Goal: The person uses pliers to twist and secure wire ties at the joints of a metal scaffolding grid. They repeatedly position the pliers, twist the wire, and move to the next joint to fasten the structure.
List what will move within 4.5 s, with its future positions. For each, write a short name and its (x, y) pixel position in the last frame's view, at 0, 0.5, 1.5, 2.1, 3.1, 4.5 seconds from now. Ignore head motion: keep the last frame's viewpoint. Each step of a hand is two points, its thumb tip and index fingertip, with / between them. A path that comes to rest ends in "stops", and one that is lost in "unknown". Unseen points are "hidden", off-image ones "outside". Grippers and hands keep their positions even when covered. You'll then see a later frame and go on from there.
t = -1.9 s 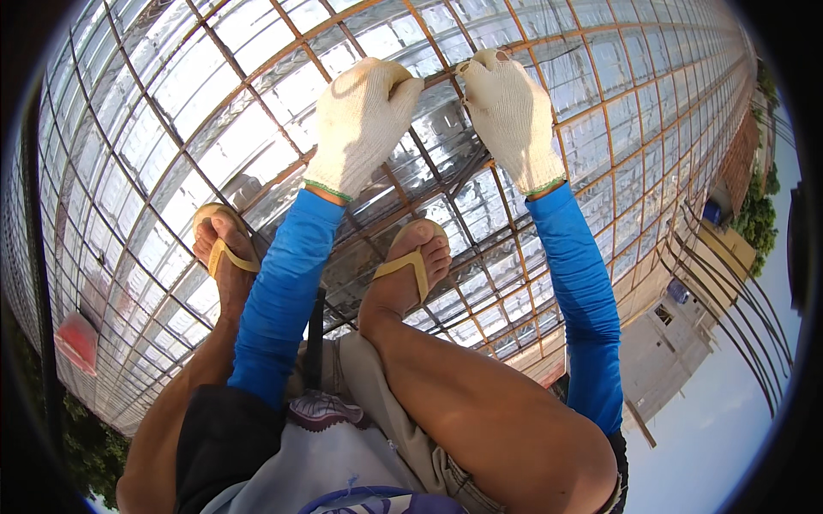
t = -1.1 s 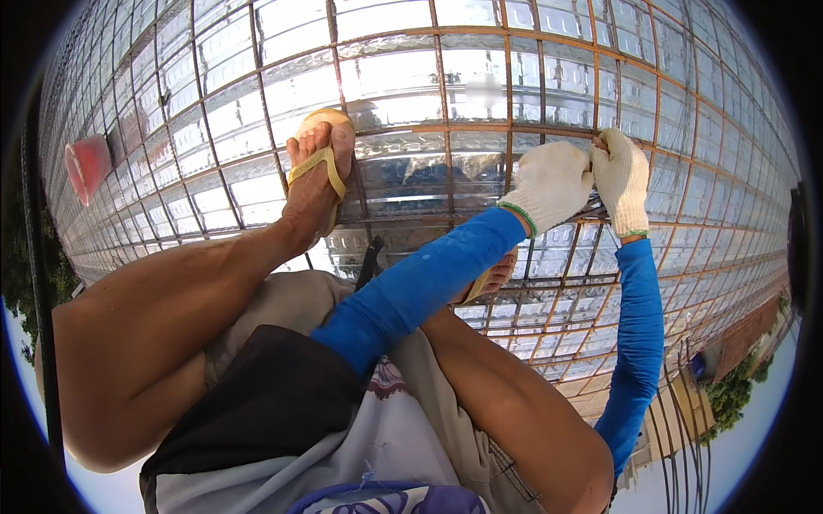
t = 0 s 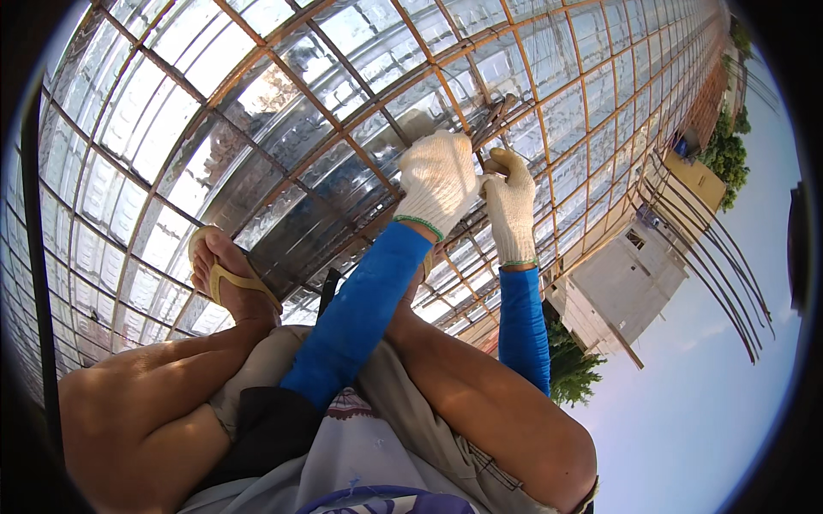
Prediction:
rusty metal pliers: (487, 131) (554, 237) (474, 113) (476, 105) (491, 101) (497, 106)
left hand: (466, 168)/(452, 164) (528, 232)/(513, 206) (498, 136)/(499, 154) (513, 123)/(518, 142) (477, 107)/(481, 119) (486, 78)/(492, 95)
right hand: (487, 175)/(498, 153) (575, 257)/(573, 245) (527, 138)/(520, 120) (516, 140)/(516, 109) (534, 154)/(536, 148) (522, 145)/(537, 104)

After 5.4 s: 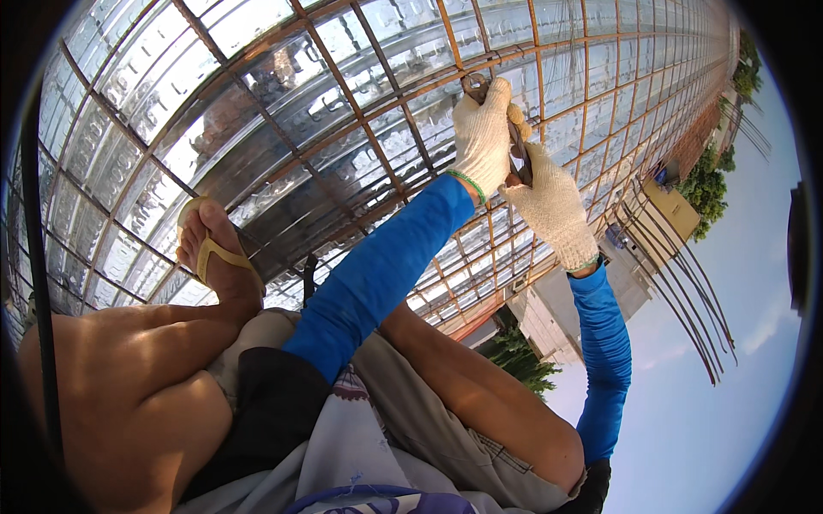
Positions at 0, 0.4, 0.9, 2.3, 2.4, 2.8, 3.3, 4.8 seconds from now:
rusty metal pliers: (511, 132) (513, 135) (502, 133) (502, 150) (503, 144) (497, 138) (495, 149) (501, 130)
right hand: (505, 181)/(519, 151) (525, 164)/(531, 125) (516, 170)/(534, 130) (531, 194)/(563, 157) (508, 197)/(537, 153) (495, 173)/(495, 172) (480, 184)/(496, 166) (499, 182)/(500, 180)

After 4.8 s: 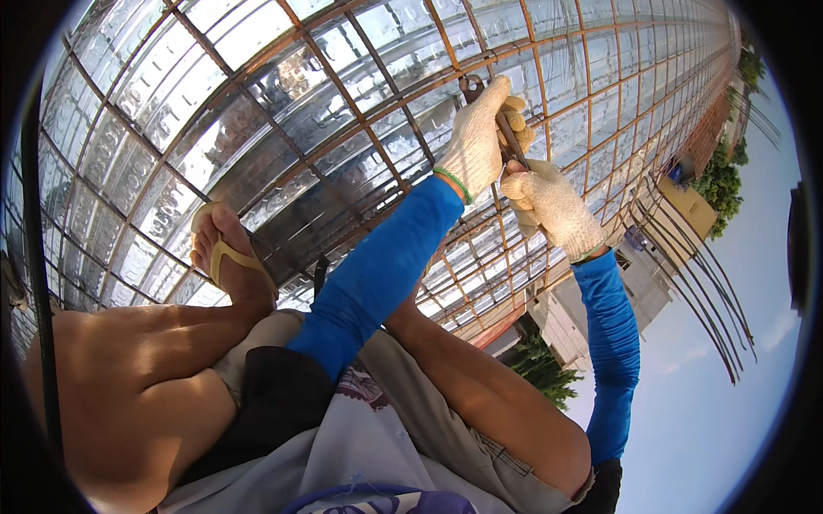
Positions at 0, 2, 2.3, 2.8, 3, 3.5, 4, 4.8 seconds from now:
rusty metal pliers: (504, 130) (501, 147) (499, 149) (497, 152) (495, 140) (504, 170) (496, 165) (556, 162)
left hand: (498, 77)/(515, 106) (499, 90)/(508, 112) (497, 82)/(505, 107) (498, 92)/(504, 115) (495, 90)/(502, 108) (535, 126)/(539, 131) (526, 126)/(533, 124) (561, 120)/(563, 123)
right hand: (505, 182)/(507, 180) (481, 186)/(487, 184) (491, 169)/(484, 179) (477, 184)/(480, 171) (484, 178)/(477, 175) (494, 205)/(508, 181) (522, 162)/(518, 161) (555, 165)/(566, 167)

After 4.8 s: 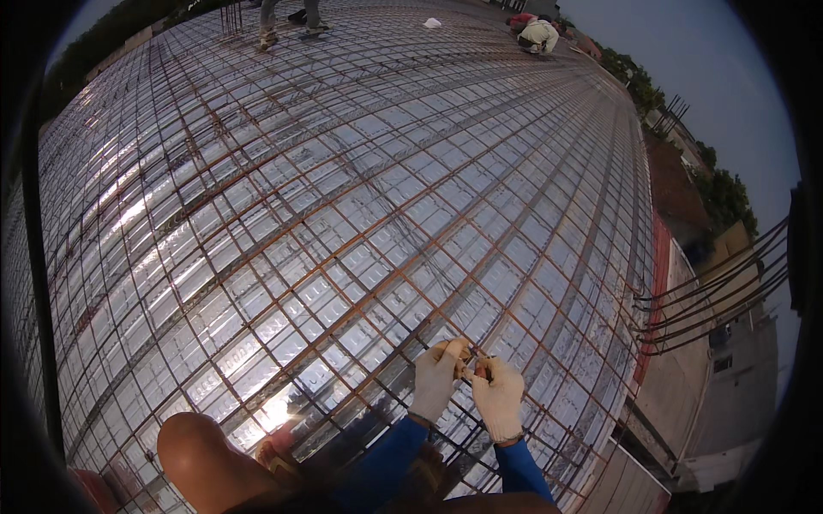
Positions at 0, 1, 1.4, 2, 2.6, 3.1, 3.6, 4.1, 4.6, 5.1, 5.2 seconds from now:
rusty metal pliers: (469, 368) (446, 387) (441, 391) (421, 402) (419, 409) stops
thin tie wire: hidden (448, 371) (446, 378) hidden hidden hidden hidden (377, 374) stops
left hand: (454, 343)/(465, 343) (437, 347)/(450, 355) (427, 348)/(440, 352) (353, 354)/(361, 368) (356, 373)/(357, 368) (355, 378)/(356, 377) (345, 376)/(343, 369) (350, 371)/(346, 365) (360, 375)/(356, 372) (362, 379)/(362, 372) (365, 379)/(364, 372)
right hand: (472, 370)/(480, 366) (460, 395)/(461, 385) (453, 403)/(454, 390) (441, 393)/(438, 381) (407, 385)/(406, 379) (402, 382)/(400, 379) (396, 380)/(389, 368) (389, 378)/(385, 373) (389, 383)/(387, 376) (389, 387)/(386, 385) (389, 387)/(385, 384)

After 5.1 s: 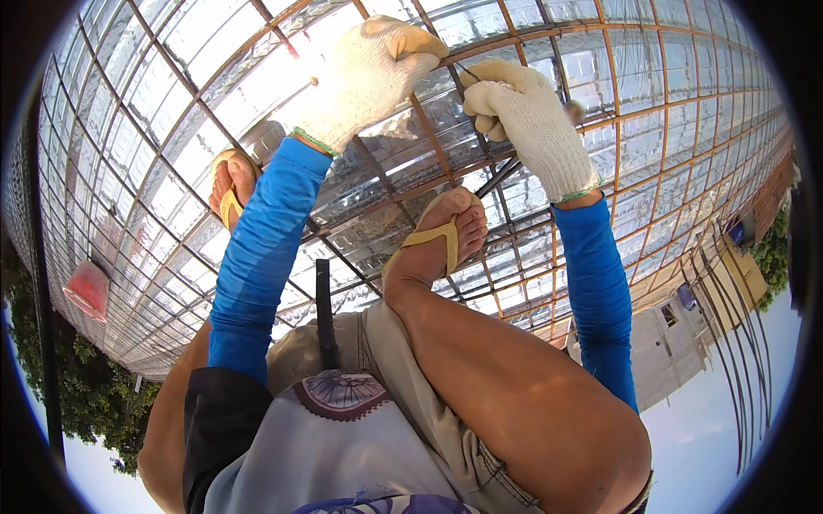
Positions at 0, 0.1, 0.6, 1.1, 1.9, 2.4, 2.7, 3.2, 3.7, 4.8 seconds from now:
thin tie wire: (460, 69) (463, 69) (476, 64) (477, 65) (460, 66) (482, 70) (466, 53) (474, 22) (507, 38) (450, 50)
left hand: (428, 59)/(430, 46) (432, 60)/(435, 47) (439, 48)/(435, 33) (445, 50)/(434, 30) (447, 58)/(459, 49) (460, 61)/(462, 52) (452, 52)/(456, 47) (459, 41)/(455, 34) (485, 29)/(482, 26) (440, 39)/(437, 44)
right hand: (473, 94)/(464, 84) (474, 94)/(464, 82) (539, 78)/(533, 48) (518, 91)/(509, 62) (466, 85)/(467, 82) (490, 38)/(488, 57) (473, 62)/(476, 51) (455, 70)/(471, 66) (435, 59)/(454, 61) (453, 51)/(436, 68)

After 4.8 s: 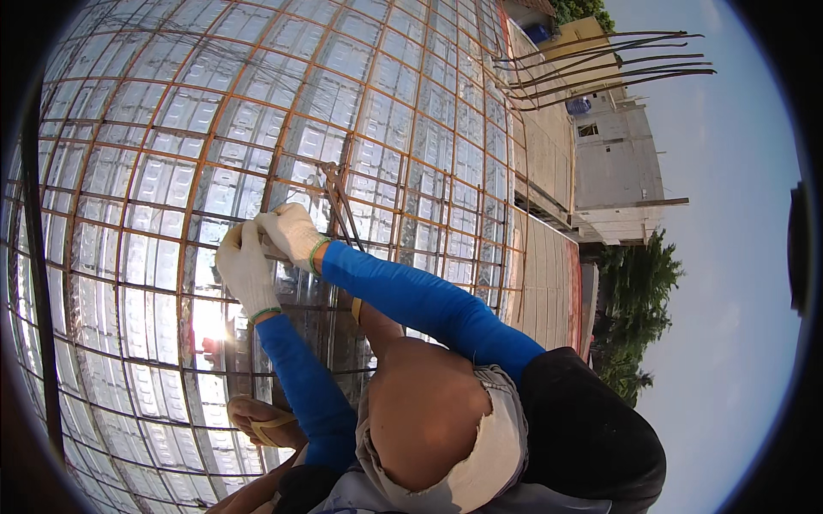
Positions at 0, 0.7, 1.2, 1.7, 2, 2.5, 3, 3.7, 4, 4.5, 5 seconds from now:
rusty metal pliers: (339, 203) (339, 203) (338, 202) (337, 180) (325, 180) (322, 178) (294, 199) (336, 206) (319, 221) (306, 213) (294, 205)
thin tie wire: (257, 221) (276, 210) (294, 190) hidden hidden hidden hidden (296, 195) (296, 195) hidden hidden
left hand: (248, 223)/(250, 225) (254, 214)/(259, 222) (313, 202)/(308, 206) (353, 188)/(339, 189) (338, 188)/(331, 192) (327, 186)/(317, 195) (301, 206)/(290, 220) (375, 187)/(368, 198) (346, 208)/(355, 207) (327, 214)/(334, 197) (283, 191)/(316, 183)
right hand: (259, 219)/(263, 235) (359, 244)/(374, 224) (341, 245)/(353, 237) (340, 234)/(337, 212) (324, 244)/(316, 221) (314, 250)/(312, 233) (303, 277)/(302, 253) (393, 229)/(377, 210) (372, 216)/(367, 205) (348, 206)/(339, 191) (323, 192)/(322, 171)

